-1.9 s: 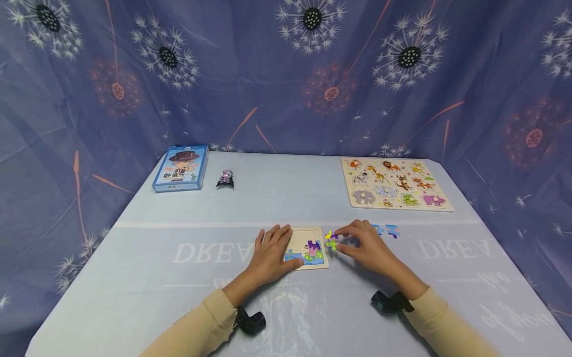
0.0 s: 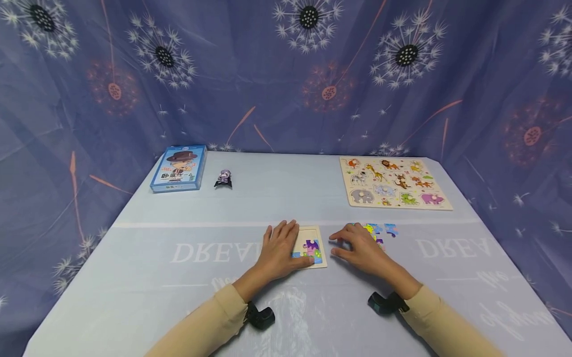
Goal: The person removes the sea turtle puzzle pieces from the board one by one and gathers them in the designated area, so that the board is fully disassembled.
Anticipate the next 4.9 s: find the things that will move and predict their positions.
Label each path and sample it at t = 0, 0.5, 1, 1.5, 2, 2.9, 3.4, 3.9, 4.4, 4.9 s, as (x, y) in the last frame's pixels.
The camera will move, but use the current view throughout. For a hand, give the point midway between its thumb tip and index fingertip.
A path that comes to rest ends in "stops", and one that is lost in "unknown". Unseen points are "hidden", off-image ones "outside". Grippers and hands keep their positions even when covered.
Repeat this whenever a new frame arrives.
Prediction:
purple and pink puzzle piece: (312, 246) (312, 246) (311, 245) (312, 245) (312, 245) (358, 243) (396, 244) stops
right hand: (333, 248) (317, 247) (316, 248) (316, 248) (315, 248) (362, 247) (401, 247) (401, 248) (395, 245) (322, 257)

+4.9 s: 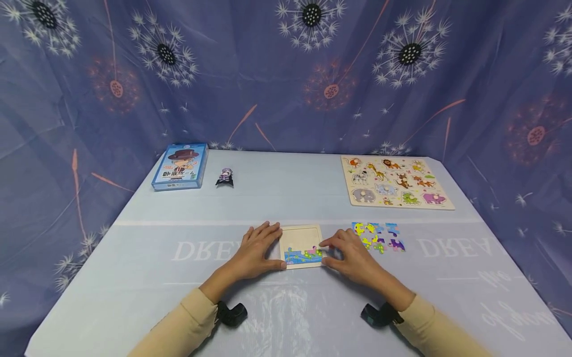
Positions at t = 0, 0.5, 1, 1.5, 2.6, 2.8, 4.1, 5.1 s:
light blue corner puzzle piece: (291, 257) (291, 257) (291, 257) (291, 257) (291, 258) (291, 258) (297, 251) (367, 261)
right hand: (324, 256) (295, 260) (294, 261) (295, 262) (295, 262) (294, 262) (303, 253) (375, 266)

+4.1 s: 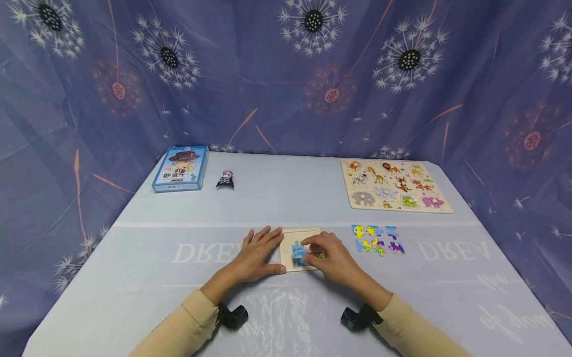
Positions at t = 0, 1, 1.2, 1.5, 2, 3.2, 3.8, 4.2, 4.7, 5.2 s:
light blue corner puzzle piece: (299, 253) (367, 263) (368, 263) (368, 264) hidden (368, 264) stops
blue and green edge puzzle piece: (304, 260) (304, 260) (304, 260) (304, 260) (304, 260) (304, 260) (302, 259) (302, 259) (311, 260) (360, 262)
right hand: (304, 255) (375, 268) (375, 268) (373, 268) (326, 265) (309, 264) (308, 264) (307, 263) (317, 263) (368, 266)

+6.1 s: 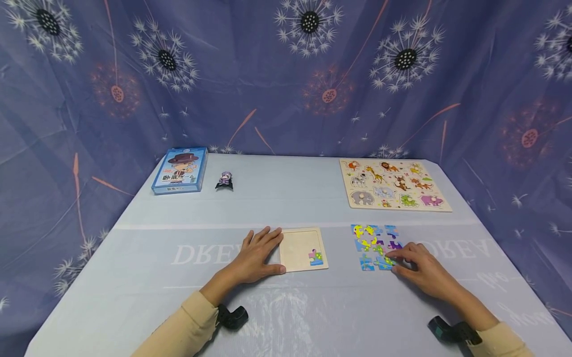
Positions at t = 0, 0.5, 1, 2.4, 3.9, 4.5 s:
pink, green and blue corner puzzle piece: (316, 258) (316, 258) (316, 258) (315, 254) (346, 251) hidden
right hand: (393, 266) (394, 267) (385, 263) (316, 259) (350, 257) unknown

